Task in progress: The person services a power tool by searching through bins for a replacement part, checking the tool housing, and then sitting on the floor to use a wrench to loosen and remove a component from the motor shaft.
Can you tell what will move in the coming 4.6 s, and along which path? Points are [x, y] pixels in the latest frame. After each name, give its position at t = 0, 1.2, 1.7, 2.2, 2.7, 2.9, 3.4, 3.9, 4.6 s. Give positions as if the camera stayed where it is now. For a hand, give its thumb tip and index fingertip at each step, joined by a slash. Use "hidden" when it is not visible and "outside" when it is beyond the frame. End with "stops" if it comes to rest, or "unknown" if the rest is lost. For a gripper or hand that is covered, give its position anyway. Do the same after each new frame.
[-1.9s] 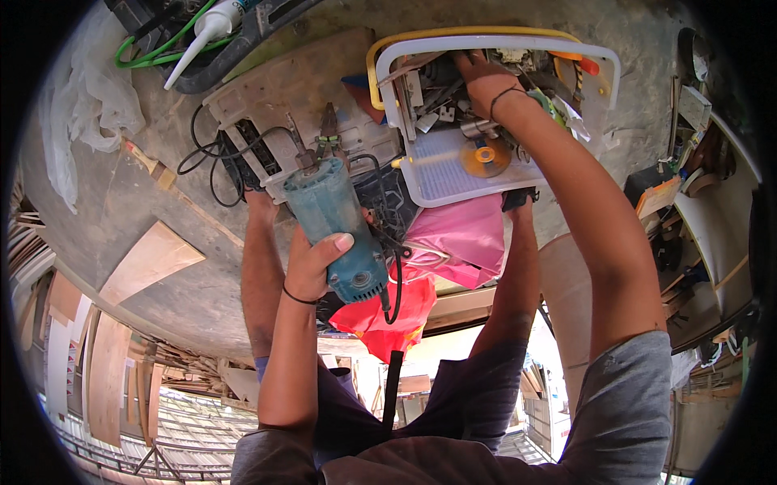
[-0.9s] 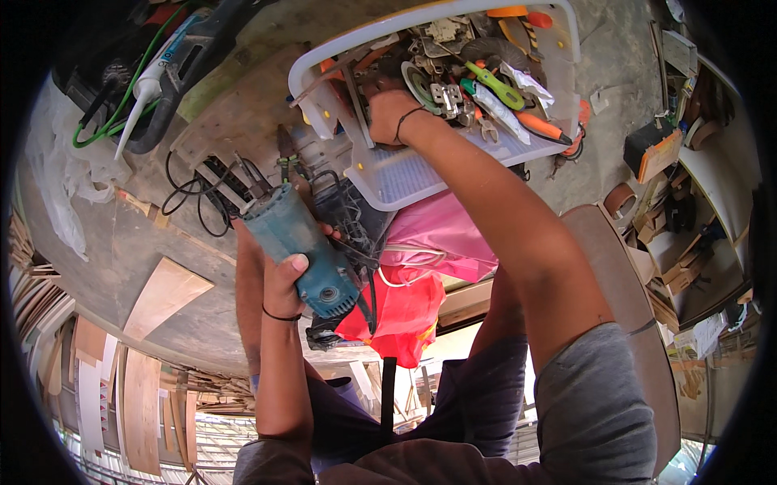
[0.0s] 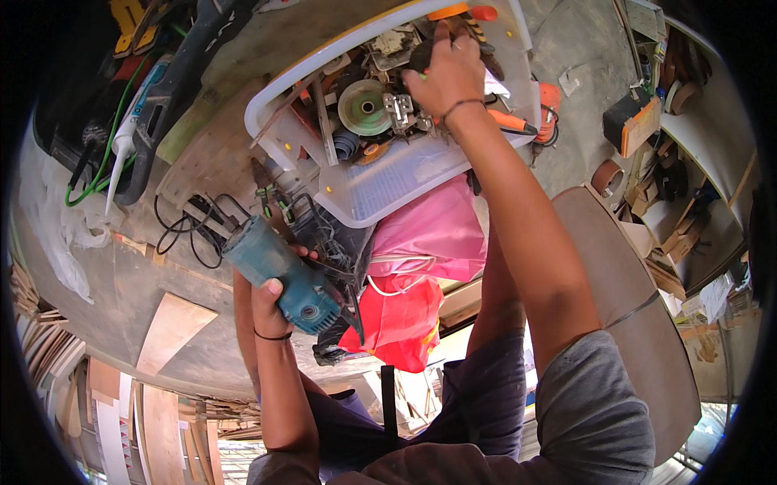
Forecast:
teal corded trim router: [279, 274] [275, 272] [274, 264] [273, 269] [269, 262] [263, 262] stops
metal vent grille in clear bag: hidden [405, 87] [355, 137] [369, 110] [363, 149] [348, 160] [371, 125] stops
left hand: [272, 284]/[291, 246] [267, 279]/[291, 246] [267, 271]/[282, 235] [265, 276]/[287, 242] [254, 271]/[281, 238] [247, 270]/[276, 236] [253, 274]/[279, 239] stops
right hand: [398, 70]/[434, 23] [365, 99]/[396, 59] [329, 147]/[358, 110] [357, 75]/[406, 50] [350, 116]/[383, 101] [351, 134]/[383, 98] [367, 113]/[405, 88] [346, 87]/[381, 54] [376, 53]/[369, 52]

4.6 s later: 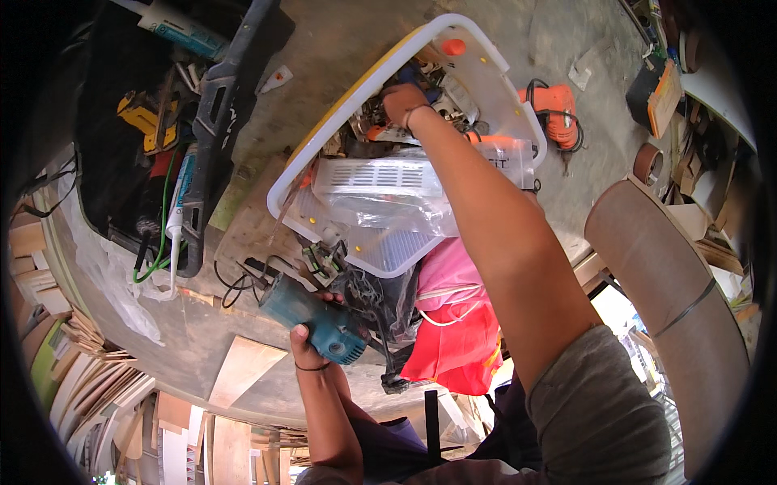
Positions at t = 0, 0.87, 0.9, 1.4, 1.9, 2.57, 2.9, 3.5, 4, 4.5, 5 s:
teal corded trim router: [311, 318] [297, 412] [297, 424] outside outside outside hidden outside outside outside outside
small flat metal wrench: hidden [555, 169] [571, 195] hidden hidden outside outside outside outside outside outside
left hand: [301, 328]/[321, 294] [284, 426]/[302, 379] [282, 438]/[300, 392] outside outside outside unknown
right hand: [383, 100]/[378, 99] [493, 257]/[536, 245] [508, 291]/[558, 275] unknown

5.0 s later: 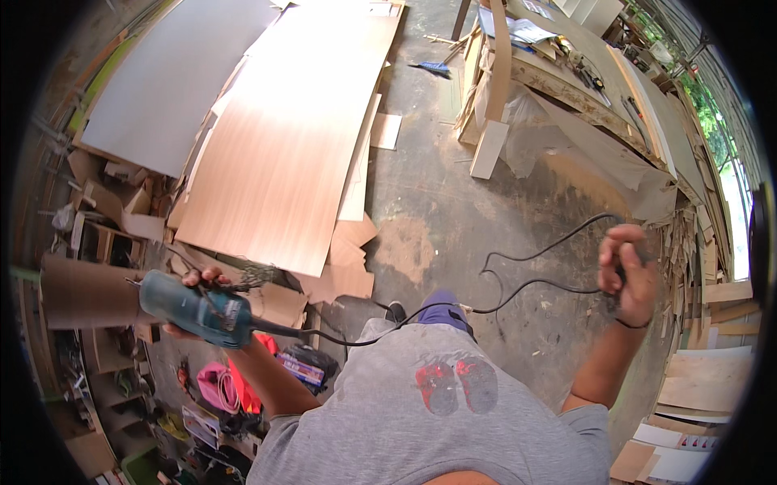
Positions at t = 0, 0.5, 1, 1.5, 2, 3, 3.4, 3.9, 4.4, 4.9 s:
teal corded trim router: [197, 309] [282, 121] [334, 74] [438, 174] [502, 419] outside outside outside outside [251, 475]
small flat metal wrench: [619, 276] [653, 83] [632, 33] [587, 60] [289, 290] [295, 455] hidden hidden hidden hidden
left hand: [167, 333]/[187, 280] [254, 126]/[287, 103] [303, 81]/[339, 61] [417, 190]/[421, 148] [494, 450]/[489, 417] outside outside outside outside [243, 473]/[252, 469]
right hand: [628, 245]/[614, 230] [653, 82]/[637, 79] [641, 30]/[634, 25] [595, 16]/[590, 9] [231, 313]/[212, 373] [295, 456]/[294, 456] [256, 419]/[255, 418] [275, 397]/[281, 394] [222, 442]/[226, 443] [238, 453]/[241, 452]

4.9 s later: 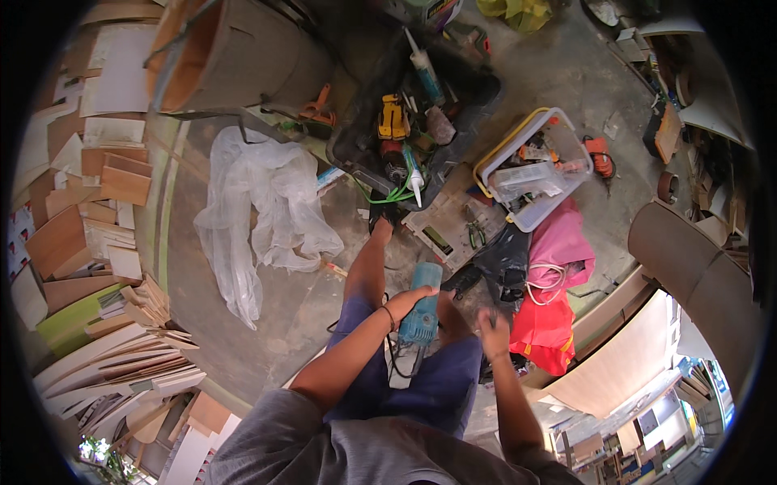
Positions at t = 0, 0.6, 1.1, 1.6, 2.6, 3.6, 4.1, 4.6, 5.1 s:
teal corded trim router: [421, 304] [421, 296] [423, 294] stops
white and blue sealant tube: [413, 170] [413, 170] [413, 170] [413, 170] [413, 170] [413, 170] [413, 170] [413, 170] [438, 161]
left hand: [434, 289]/[433, 301] [433, 281]/[431, 293] [432, 281]/[433, 291] [432, 278]/[433, 294] [432, 275]/[436, 288] [426, 273]/[432, 283] [435, 280]/[440, 288] stops
right hand: [483, 312]/[479, 315] [393, 102]/[407, 91] [386, 156]/[385, 154] [372, 150]/[370, 147] [377, 154]/[376, 148] [358, 144]/[369, 143] [381, 155]/[385, 154] [378, 152]/[381, 151] [386, 165]/[392, 160]

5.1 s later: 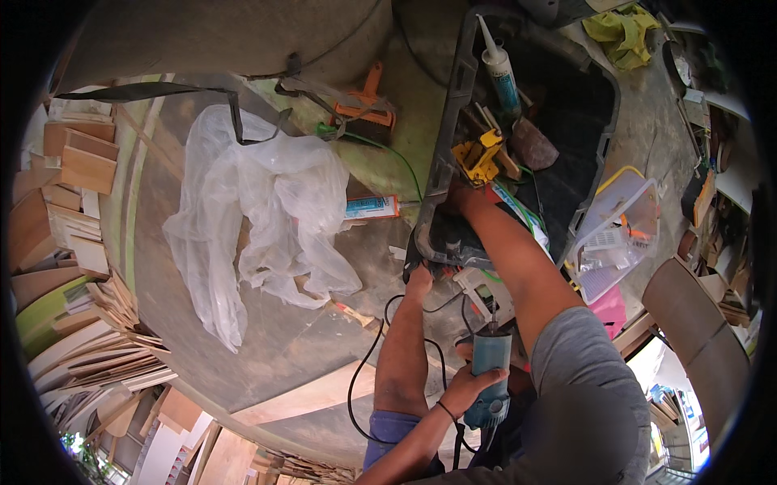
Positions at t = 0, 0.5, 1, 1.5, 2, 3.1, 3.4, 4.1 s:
teal corded trim router: [488, 378] [489, 379] [481, 382] outside hidden hidden hidden hidden
small flat metal wrench: hidden hidden [559, 274] [622, 461] hidden hidden hidden outside
slim blue box: hidden hidden [532, 244] outside hidden hidden hidden outside
black plastic tool bin: [522, 139] [540, 149] stops
left hand: [501, 372]/[499, 370] [502, 372]/[500, 368] [481, 375]/[496, 367] outside unknown
right hand: [440, 200]/[445, 191] [443, 209]/[446, 200] [558, 231]/[553, 208] outside unknown

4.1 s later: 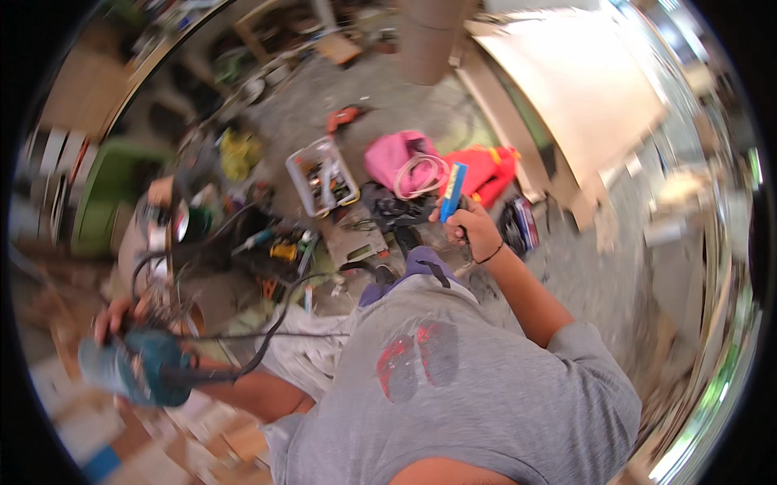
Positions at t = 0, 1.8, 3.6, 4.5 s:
teal corded trim router: [136, 367] [748, 195] hidden [721, 96]
small flat metal wrench: [466, 242] hidden [706, 238] [729, 182]
slim blue box: [453, 192] [611, 354] [710, 248] [736, 190]
right hand: [449, 221]/[440, 205] [604, 352]/[604, 353] [711, 243]/[709, 245] [735, 187]/[734, 188]

